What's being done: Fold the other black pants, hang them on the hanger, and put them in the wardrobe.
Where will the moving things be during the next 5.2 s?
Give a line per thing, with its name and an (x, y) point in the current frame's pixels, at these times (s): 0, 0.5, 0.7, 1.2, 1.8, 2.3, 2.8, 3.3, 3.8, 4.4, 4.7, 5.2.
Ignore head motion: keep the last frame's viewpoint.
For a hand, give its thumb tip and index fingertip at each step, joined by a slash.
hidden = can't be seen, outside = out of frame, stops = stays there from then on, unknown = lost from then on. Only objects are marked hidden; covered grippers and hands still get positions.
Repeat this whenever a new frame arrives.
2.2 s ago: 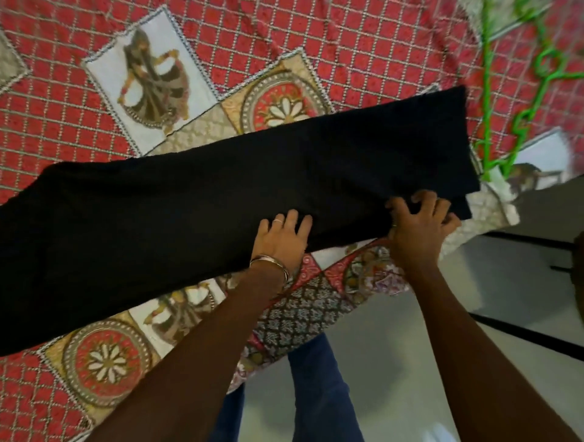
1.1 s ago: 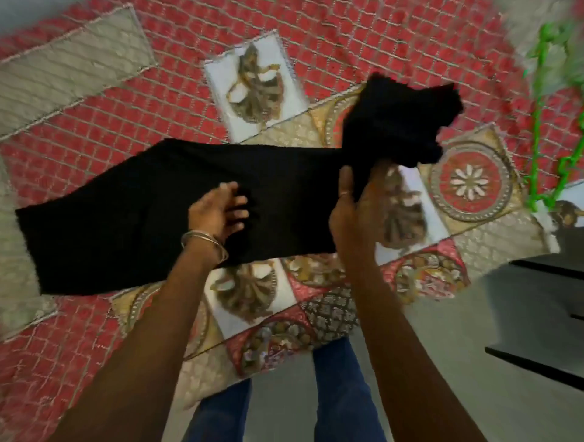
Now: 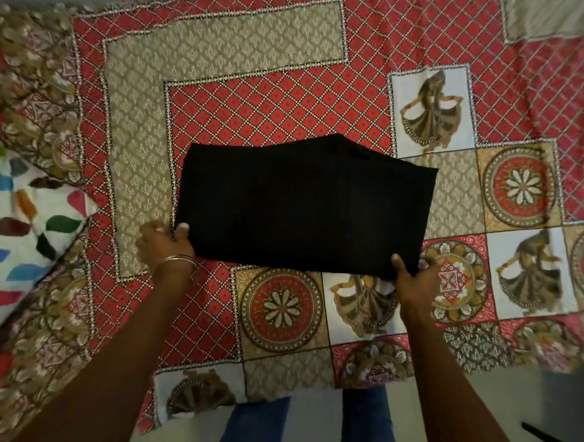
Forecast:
black pants: (306, 208) (312, 216) (342, 219) outside outside outside outside (563, 240) (558, 215) (525, 213) (558, 216) (510, 193)
left hand: (191, 227)/(164, 230) (238, 225)/(235, 221) (258, 203)/(266, 195) (530, 188)/(551, 175) (534, 258)/(537, 229) (540, 265)/(547, 232) outside (569, 234)/(566, 241) outside (561, 243)/(542, 238) outside (476, 172)/(455, 165)
right hand: (389, 252)/(417, 264) (401, 266)/(404, 261) (445, 257)/(446, 252) outside outside outside (564, 316)/(572, 317) outside (549, 292)/(537, 263) outside outside (575, 251)/(583, 247)

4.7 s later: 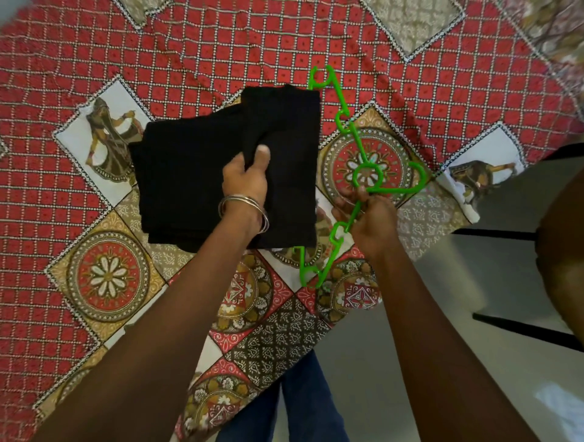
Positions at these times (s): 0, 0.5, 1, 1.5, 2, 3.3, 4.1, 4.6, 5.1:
black pants: (230, 169) (197, 167) (185, 171) (184, 183) (197, 235) hidden hidden hidden hidden
green plastic hanger: (351, 177) (298, 168) (306, 164) (294, 149) (277, 82) hidden hidden hidden hidden
left hand: (264, 147)/(268, 152) (143, 174)/(138, 174) (156, 195)/(124, 162) (193, 234)/(191, 197) outside unknown
right hand: (358, 190)/(351, 188) (287, 181)/(275, 179) (294, 185)/(288, 180) (281, 167)/(266, 176) (266, 145)/(216, 165) unknown

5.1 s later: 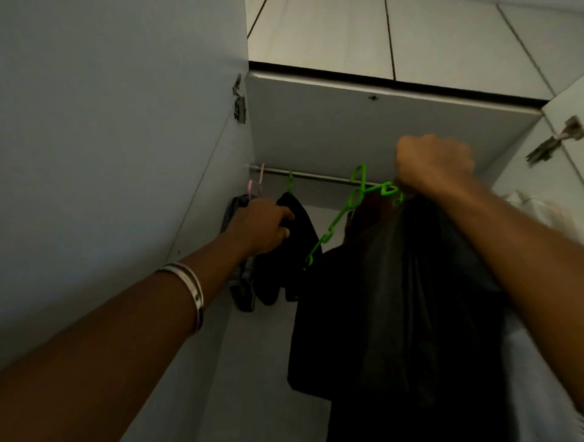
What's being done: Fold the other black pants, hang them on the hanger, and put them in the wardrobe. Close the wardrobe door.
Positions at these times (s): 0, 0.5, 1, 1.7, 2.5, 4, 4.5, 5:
black pants: (374, 314) (400, 306) (364, 289) (353, 259) (323, 250) (325, 256) stops
green plastic hanger: (354, 200) (360, 198) (350, 208) (342, 191) (328, 193) (340, 196) (340, 196) hidden
wardrobe door with paper notice: (91, 164) (91, 164) (91, 164) (91, 164) (91, 164) (91, 164) outside outside
dark folded garment on green hanger: (290, 246) (281, 243) (272, 241) (283, 252) (275, 245) (282, 244) stops
left hand: (287, 230)/(292, 213) (309, 243)/(327, 229) (304, 247)/(317, 233) (310, 218)/(307, 205) (296, 222)/(298, 214) unknown
right hand: (407, 172)/(408, 159) (411, 158)/(415, 144) (383, 182)/(381, 178) (360, 181)/(360, 179) (325, 184)/(330, 181) unknown

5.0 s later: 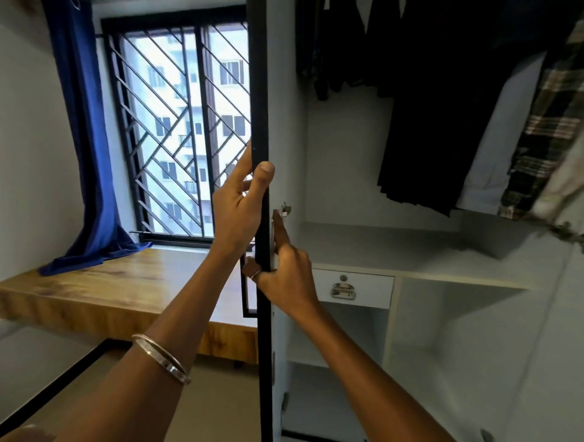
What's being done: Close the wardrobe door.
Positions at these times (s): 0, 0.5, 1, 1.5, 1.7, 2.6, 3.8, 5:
wardrobe door with paper notice: (262, 219) (328, 219) (356, 198) (355, 199) (352, 199) (443, 209) (443, 209) (359, 212)
wardrobe door with keyhole: (558, 355) (558, 355) (558, 355) (558, 355) (558, 355) (558, 355) outside (522, 203)
left hand: (265, 165)/(250, 145) (373, 196)/(371, 161) (398, 212)/(416, 162) (395, 209)/(409, 164) (396, 207)/(406, 166) outside outside (419, 209)/(423, 219)
right hand: (243, 256)/(279, 207) (377, 246)/(376, 241) (417, 223)/(415, 219) (417, 217)/(412, 219) (414, 227)/(411, 227) outside outside (447, 211)/(461, 200)

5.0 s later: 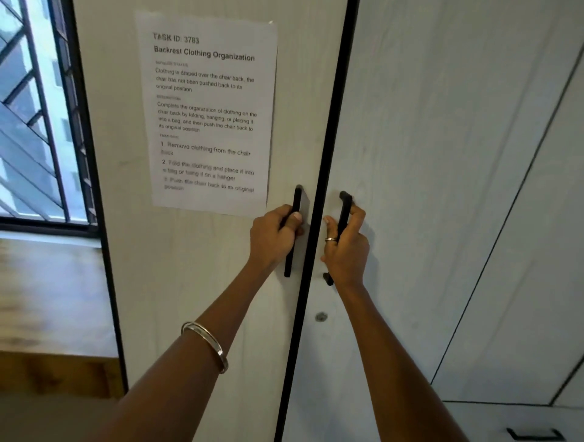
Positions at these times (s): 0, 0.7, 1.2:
wardrobe door with paper notice: (208, 214) (208, 229) (212, 215)
right hand: (330, 216)/(348, 203) (317, 217)/(339, 202) (317, 208)/(335, 195)

